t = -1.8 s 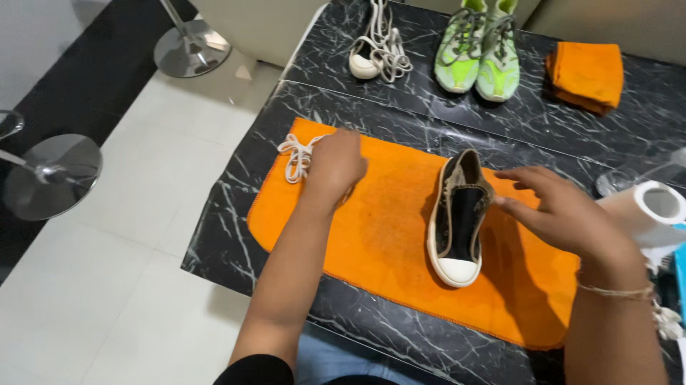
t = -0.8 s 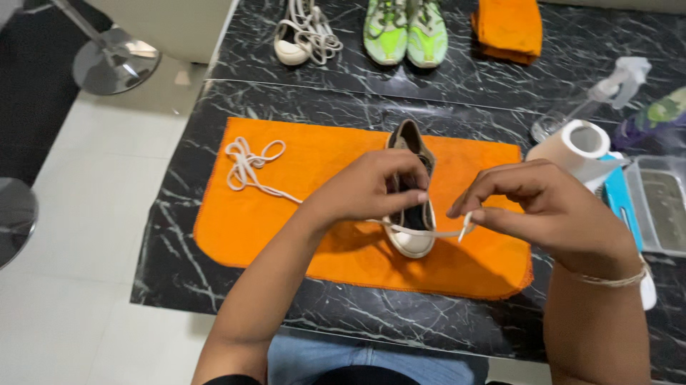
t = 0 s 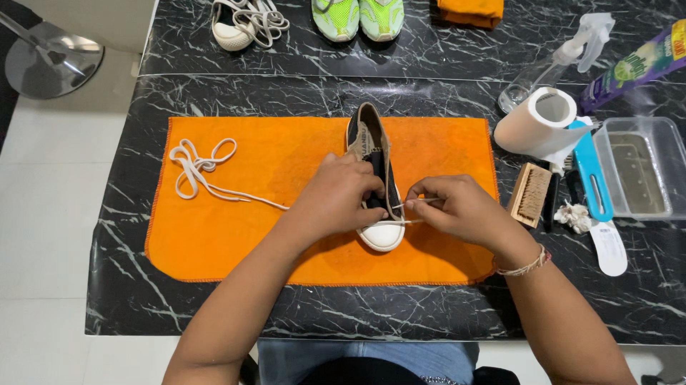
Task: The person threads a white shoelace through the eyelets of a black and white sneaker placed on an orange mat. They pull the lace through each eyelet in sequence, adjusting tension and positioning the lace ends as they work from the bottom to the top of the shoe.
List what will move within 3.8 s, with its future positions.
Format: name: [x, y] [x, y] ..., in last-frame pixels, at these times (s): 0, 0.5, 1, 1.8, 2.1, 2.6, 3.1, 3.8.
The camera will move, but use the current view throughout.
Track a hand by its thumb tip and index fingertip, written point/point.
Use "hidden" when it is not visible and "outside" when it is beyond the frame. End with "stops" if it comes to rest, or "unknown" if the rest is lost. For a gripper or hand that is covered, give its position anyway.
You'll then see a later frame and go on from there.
black sneaker with white toe cap: [375, 178] [375, 177] [372, 178] [373, 177] [375, 175] [373, 170] [374, 171] [384, 165]
left hand: [382, 215]/[379, 200] [384, 213]/[385, 206] [383, 212]/[380, 208] [361, 208]/[352, 206] [339, 192]/[329, 192] [365, 209]/[353, 200] [378, 203]/[361, 210] [369, 196]/[362, 200]
right hand: [413, 204]/[408, 203] [405, 211]/[401, 206] [394, 218]/[394, 202] [393, 215]/[398, 205] [395, 211]/[404, 205] [397, 206]/[393, 181] [393, 216]/[385, 208] [403, 206]/[413, 205]

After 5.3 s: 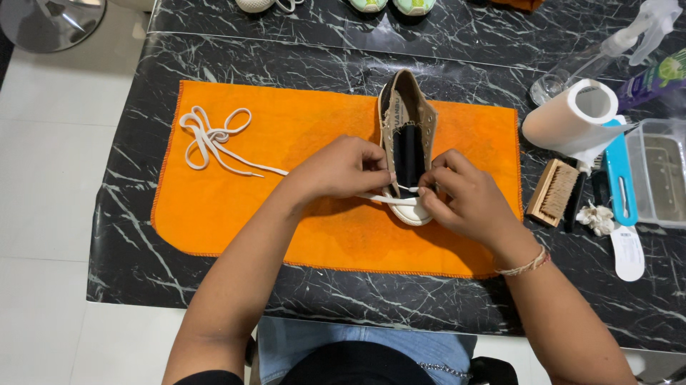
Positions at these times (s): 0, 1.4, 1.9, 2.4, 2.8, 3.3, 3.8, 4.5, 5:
white shoelace: [230, 155] [228, 155] [226, 154] [234, 158] [306, 180] [250, 158] [268, 163] [271, 179] [306, 210]
left hand: [391, 180]/[384, 183] [390, 190]/[371, 193] [371, 166]/[356, 170] [381, 187]/[367, 192] [300, 177]/[289, 187] [340, 169]/[331, 153] [403, 216]/[393, 213] [388, 192]/[380, 189] [321, 188]/[316, 191]
right hand: [423, 192]/[427, 190] [401, 194]/[407, 183] [396, 195]/[407, 184] [396, 191]/[408, 182] [396, 189]/[408, 182] [396, 193]/[410, 177] [405, 205]/[410, 175] [394, 198]/[406, 178] [395, 187]/[407, 184]

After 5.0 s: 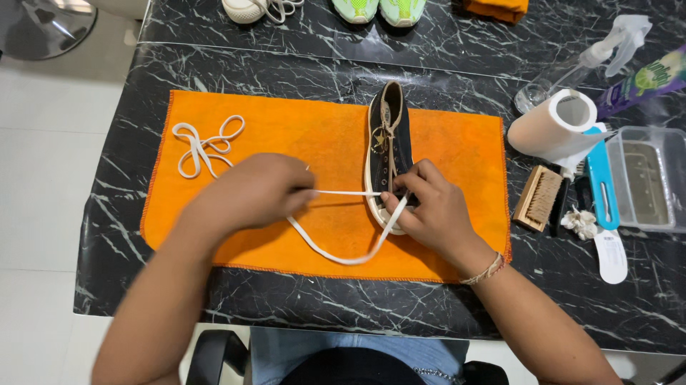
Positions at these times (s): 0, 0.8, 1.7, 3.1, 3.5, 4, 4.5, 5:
white shoelace: [295, 219] [249, 140] [263, 154] [260, 160] [250, 180] [254, 185] [260, 186] [269, 179]
left hand: [310, 197]/[305, 200] [319, 171]/[327, 146] [358, 194]/[352, 199] [332, 207]/[332, 203] [345, 220]/[348, 213] [363, 206]/[362, 189] [372, 197]/[370, 194] [331, 201]/[324, 201]

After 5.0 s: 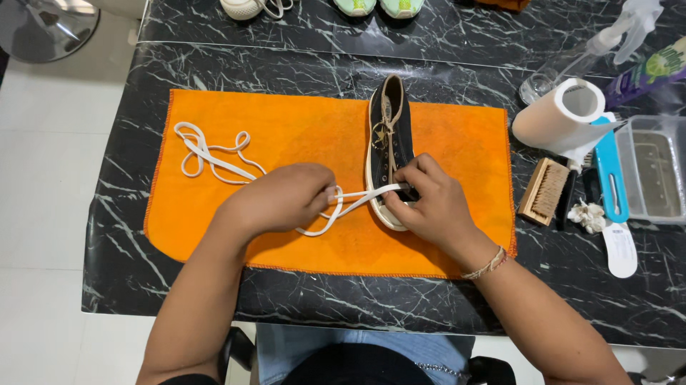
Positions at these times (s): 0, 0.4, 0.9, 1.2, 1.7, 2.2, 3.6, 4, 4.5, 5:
white shoelace: [268, 176] [259, 179] [287, 203] [297, 198] [348, 187] [314, 144] [277, 143] [280, 144] [380, 170] [417, 149]
left hand: [331, 197]/[323, 198] [368, 215]/[361, 192] [415, 266]/[397, 265] [461, 240]/[450, 235] [382, 106]/[388, 121] [275, 49]/[272, 65] [354, 188]/[336, 182] [365, 195]/[363, 177] [383, 179]/[387, 172] [408, 158]/[421, 139]
right hand: [387, 193]/[397, 184] [390, 193]/[397, 183] [388, 189]/[399, 185] [406, 189]/[423, 188] [386, 194]/[389, 178] [386, 190]/[398, 184] [385, 192]/[397, 183] [387, 195]/[405, 173] [405, 192]/[399, 174] [445, 172]/[444, 175]

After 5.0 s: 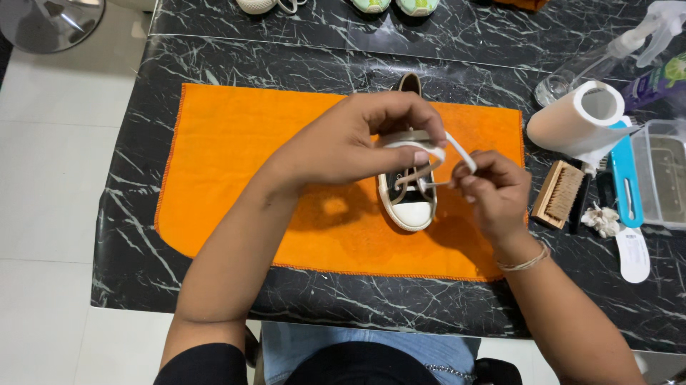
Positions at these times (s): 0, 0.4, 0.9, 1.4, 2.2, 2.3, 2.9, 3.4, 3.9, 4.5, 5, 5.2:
white shoelace: [434, 150] [391, 154] [362, 99] [436, 163] [372, 134] [372, 136] [377, 184] [405, 168] [446, 172] [431, 172] [424, 183] [426, 182]
black sneaker with white toe cap: [407, 160] [407, 160] [407, 160] [407, 160] [407, 160] [407, 160] [407, 160] [407, 160] [407, 160] [407, 160] [412, 145] [411, 145]
left hand: [429, 159]/[444, 140] [359, 158]/[360, 162] [333, 86]/[335, 76] [437, 188]/[453, 183] [328, 137]/[348, 124] [325, 134]/[339, 123] [339, 178]/[335, 173] [382, 195]/[377, 170] [436, 181]/[445, 176] [422, 170]/[425, 169] [415, 168]/[412, 169] [420, 178]/[410, 166]
right hand: [459, 173]/[457, 177] [521, 146]/[524, 167] [534, 133]/[542, 150] [448, 192]/[451, 157] [474, 176]/[470, 163] [511, 153]/[525, 143] [451, 163]/[451, 140] [504, 149]/[498, 147] [450, 182]/[445, 167] [438, 176]/[435, 163] [436, 180]/[436, 177] [437, 183]/[441, 179]

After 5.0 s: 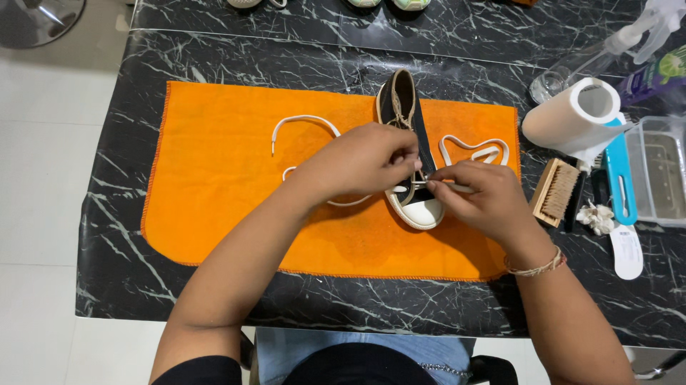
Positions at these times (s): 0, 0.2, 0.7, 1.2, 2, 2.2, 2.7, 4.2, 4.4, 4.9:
white shoelace: [420, 183] [422, 182] [402, 186] [396, 187] [385, 190] [385, 190] [367, 175] [353, 168] [347, 158] [367, 173]
left hand: [411, 168]/[408, 169] [417, 178]/[406, 166] [407, 165]/[389, 158] [405, 166]/[388, 158] [364, 172]/[375, 167] [363, 172]/[369, 172] [347, 171]/[336, 177] [337, 165]/[323, 174] [303, 139]/[292, 146] [355, 173]/[347, 175]
right hand: [432, 180]/[432, 177] [433, 183]/[437, 178] [422, 181]/[425, 179] [423, 176]/[421, 175] [416, 183]/[417, 167] stops

